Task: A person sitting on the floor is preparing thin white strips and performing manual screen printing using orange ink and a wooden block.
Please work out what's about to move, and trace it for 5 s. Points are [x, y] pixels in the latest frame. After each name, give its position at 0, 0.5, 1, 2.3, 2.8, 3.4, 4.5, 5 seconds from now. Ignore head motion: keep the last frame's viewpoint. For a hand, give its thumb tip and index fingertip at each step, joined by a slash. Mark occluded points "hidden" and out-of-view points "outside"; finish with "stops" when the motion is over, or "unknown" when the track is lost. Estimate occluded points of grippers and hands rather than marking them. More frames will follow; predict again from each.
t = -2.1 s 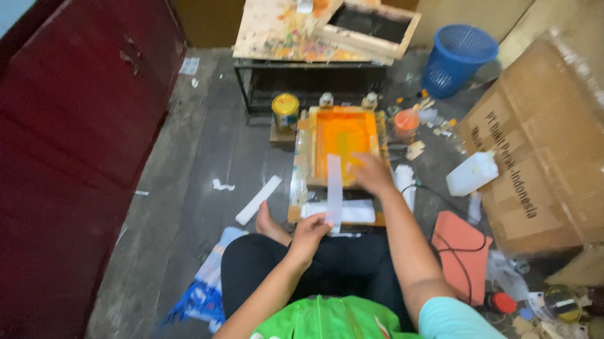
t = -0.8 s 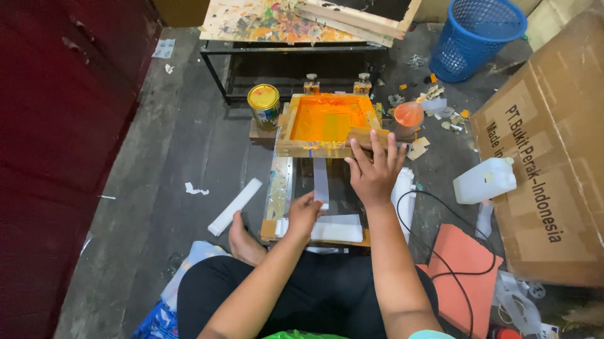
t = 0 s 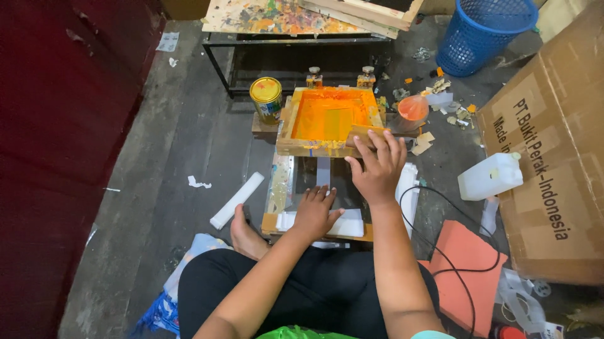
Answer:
wooden printing screen with orange ink: [333, 121] [334, 124] [334, 133] [331, 140] stops
wooden squeegee block: [368, 137] [366, 148] [361, 165] [339, 145] [334, 164] [329, 152] [330, 170] [332, 151]
left hand: [343, 210]/[334, 191] [338, 213]/[329, 195] [340, 218]/[331, 195] [306, 188]/[296, 166] [298, 194]/[292, 181] [298, 188]/[292, 176] [295, 195]/[290, 181] [301, 185]/[294, 168]
right hand: [346, 157]/[354, 139] [348, 163]/[357, 142] [348, 179]/[350, 151] [340, 152]/[334, 145] [335, 168]/[325, 158] [335, 158]/[324, 150] [334, 174]/[326, 170] [333, 157]/[329, 139]

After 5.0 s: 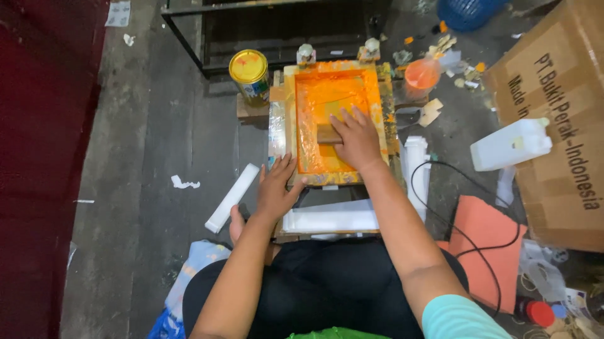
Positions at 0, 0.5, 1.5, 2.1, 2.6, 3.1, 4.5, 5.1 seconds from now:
wooden squeegee block: [336, 134] [336, 154] [337, 140] [340, 147] [339, 135] [337, 162] [340, 157] [338, 131]
left hand: [307, 179]/[296, 158] [303, 189]/[292, 170] [306, 181]/[296, 162] [304, 190]/[295, 173] [306, 180]/[296, 164] [301, 188]/[293, 171] [303, 194]/[293, 174] [307, 185]/[296, 164]
right hand: [338, 140]/[331, 119] [328, 164]/[329, 147] [335, 148]/[330, 133] [340, 152]/[336, 142] [340, 145]/[333, 128] [337, 170]/[330, 157] [338, 165]/[330, 147] [342, 140]/[332, 126]

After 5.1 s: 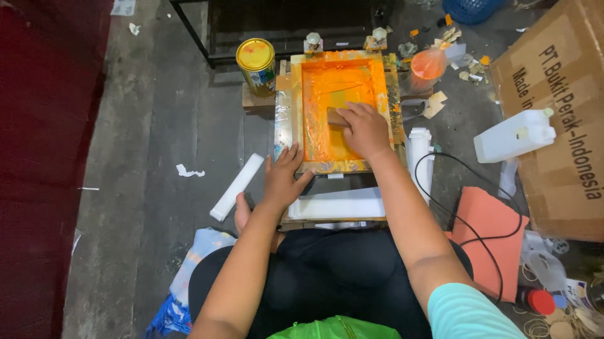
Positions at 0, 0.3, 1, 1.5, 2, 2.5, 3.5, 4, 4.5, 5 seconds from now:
wooden squeegee block: [345, 118] [344, 120] [342, 141] [341, 123] [346, 139] [348, 149] [348, 147] [351, 119] [347, 124] [348, 146]
left hand: [315, 170]/[303, 149] [318, 169]/[305, 150] [314, 180]/[303, 160] [316, 168]/[305, 149] [314, 181]/[302, 158] [314, 183]/[302, 162] [312, 187]/[301, 165] [313, 175]/[302, 155] [315, 171]/[303, 151] [313, 187]/[301, 165]
right hand: [349, 127]/[340, 113] [345, 131]/[338, 115] [341, 144]/[336, 139] [342, 128]/[335, 116] [346, 145]/[340, 133] [347, 156]/[342, 149] [343, 152]/[339, 143] [351, 126]/[345, 112] [347, 132]/[338, 117] [350, 155]/[337, 139]

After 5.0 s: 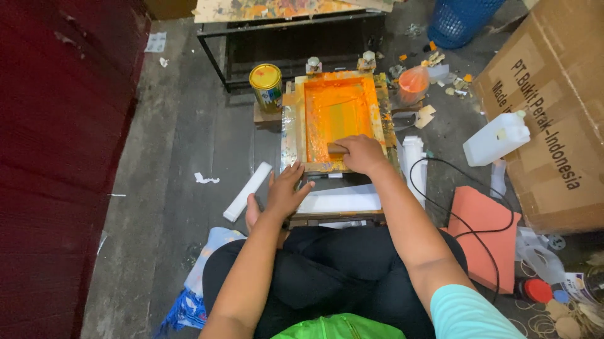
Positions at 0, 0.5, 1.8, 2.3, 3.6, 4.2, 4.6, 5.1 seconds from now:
wooden squeegee block: [344, 148] [343, 133] [344, 140] [343, 133] [343, 128] [342, 148] [341, 153] [341, 131]
left hand: [314, 183]/[304, 165] [316, 175]/[306, 159] [314, 180]/[305, 163] [317, 168]/[307, 153] [316, 170]/[307, 153] [313, 180]/[304, 162] [313, 180]/[304, 164] [316, 170]/[306, 154]
right hand: [346, 155]/[335, 142] [351, 136]/[340, 132] [353, 145]/[344, 144] [348, 140]/[338, 127] [348, 136]/[338, 121] [343, 155]/[337, 143] [345, 156]/[339, 154] [346, 139]/[338, 125]

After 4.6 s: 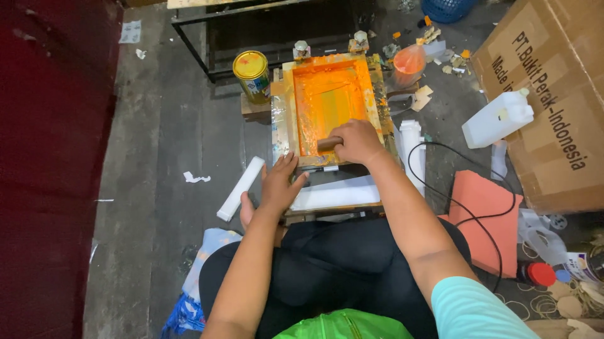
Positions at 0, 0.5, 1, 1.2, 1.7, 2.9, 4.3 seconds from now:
wooden squeegee block: [335, 142] [334, 118] [333, 134] [335, 146] [335, 119] [332, 141] [338, 126]
left hand: [307, 173]/[297, 156] [310, 162]/[298, 145] [307, 172]/[298, 155] [306, 178]/[297, 162] [308, 165]/[298, 149] [306, 175]/[298, 158] [308, 174]/[298, 157]
right hand: [339, 145]/[333, 143] [340, 126]/[331, 112] [339, 142]/[329, 129] [342, 151]/[332, 144] [345, 126]/[333, 113] [341, 145]/[333, 144] [350, 129]/[336, 123]

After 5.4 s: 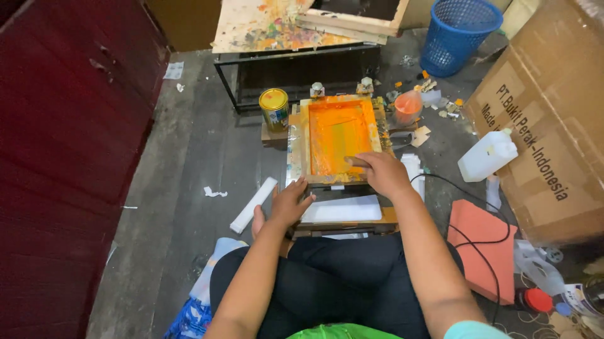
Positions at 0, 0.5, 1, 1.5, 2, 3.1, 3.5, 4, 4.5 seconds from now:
thin white strip: hidden hidden [341, 187] [341, 187] [340, 170] [337, 170] [335, 186] [325, 171] [319, 180]
wooden printing screen with orange ink: [340, 138] [341, 139] [345, 140] [346, 136] [349, 124] [347, 124] [345, 126] [341, 138] [335, 133]
wooden squeegee block: [361, 162] [375, 166] [380, 167] [382, 162] [387, 137] [386, 136] [382, 144] [373, 166] [368, 163]
left hand: [316, 195]/[307, 180] [310, 197]/[299, 182] [307, 190]/[299, 181] [316, 187]/[300, 180] [343, 193]/[344, 181] [332, 190]/[339, 183] [302, 193]/[311, 184] [288, 186]/[291, 183] [290, 180]/[296, 175]
right hand: [370, 168]/[358, 157] [370, 176]/[362, 165] [366, 186]/[365, 154] [366, 179]/[366, 155] [369, 156]/[393, 127] [367, 156]/[396, 125] [367, 164]/[382, 136] [364, 183]/[361, 157] [326, 192]/[333, 153]

